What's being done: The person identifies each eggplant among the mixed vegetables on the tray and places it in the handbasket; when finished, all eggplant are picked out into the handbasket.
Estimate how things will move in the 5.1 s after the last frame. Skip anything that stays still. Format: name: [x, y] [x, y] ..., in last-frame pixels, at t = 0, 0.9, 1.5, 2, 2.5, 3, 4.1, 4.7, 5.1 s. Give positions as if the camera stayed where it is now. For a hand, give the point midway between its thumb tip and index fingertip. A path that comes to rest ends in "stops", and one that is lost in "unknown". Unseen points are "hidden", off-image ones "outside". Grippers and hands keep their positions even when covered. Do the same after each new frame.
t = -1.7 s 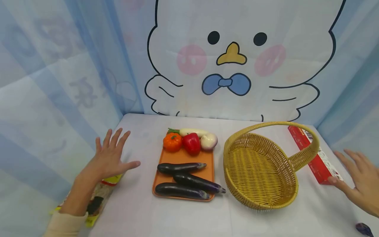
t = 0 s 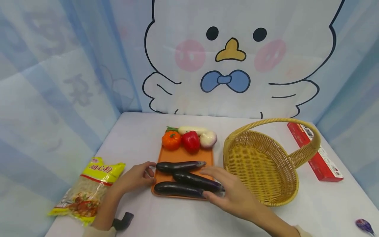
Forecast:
dark purple eggplant: [197, 181] [197, 181] [197, 181] [197, 181] [197, 181] [196, 180] [193, 179] [196, 175] [199, 173]
right hand: [202, 181] [190, 179] [195, 181] [199, 178] [205, 180] [209, 182] [207, 182] [209, 176] [213, 172]

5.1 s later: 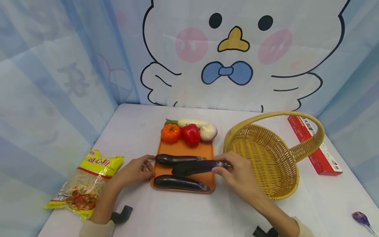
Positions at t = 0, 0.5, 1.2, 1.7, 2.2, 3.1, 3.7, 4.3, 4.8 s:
dark purple eggplant: [200, 167] [205, 170] [222, 169] [232, 164] [240, 159] [242, 151] [239, 152] [238, 157] [239, 161]
right hand: [214, 165] [223, 161] [238, 153] [242, 143] [244, 139] [246, 133] [242, 136] [239, 139] [237, 143]

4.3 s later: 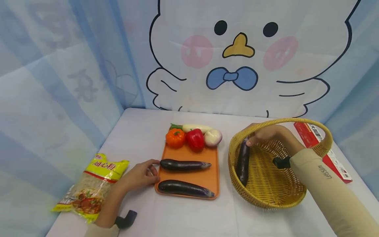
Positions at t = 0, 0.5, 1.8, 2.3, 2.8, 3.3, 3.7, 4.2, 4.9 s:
dark purple eggplant: [243, 163] [245, 166] [249, 170] [246, 173] stops
right hand: [244, 145] [242, 149] [242, 148] [245, 143] [231, 164] [209, 191] stops

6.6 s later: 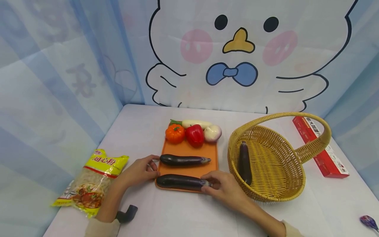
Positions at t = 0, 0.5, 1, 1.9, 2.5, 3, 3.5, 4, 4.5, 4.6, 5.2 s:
dark purple eggplant: [184, 182] [189, 178] [197, 174] [235, 159] [249, 149] [248, 146] [247, 147] [248, 150] [245, 152] stops
right hand: [202, 184] [206, 177] [219, 168] [257, 145] [265, 133] [261, 128] [258, 129] [254, 134] [251, 136] [250, 136] [247, 135]

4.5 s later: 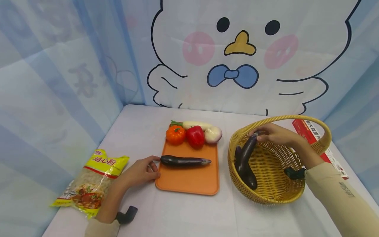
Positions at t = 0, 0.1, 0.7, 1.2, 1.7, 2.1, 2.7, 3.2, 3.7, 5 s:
right hand: [251, 138] [250, 138] [248, 137] [247, 136] [247, 134] [250, 137] [253, 143] [227, 172] [207, 172] [198, 176]

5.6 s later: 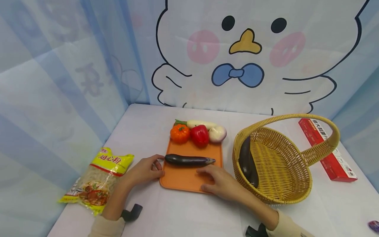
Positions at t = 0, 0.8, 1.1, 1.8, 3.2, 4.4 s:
dark purple eggplant: [189, 161] [189, 161] [189, 161] [189, 161] [200, 171] [247, 160]
right hand: [200, 179] [204, 163] [205, 162] [205, 162] [218, 166] [259, 141]

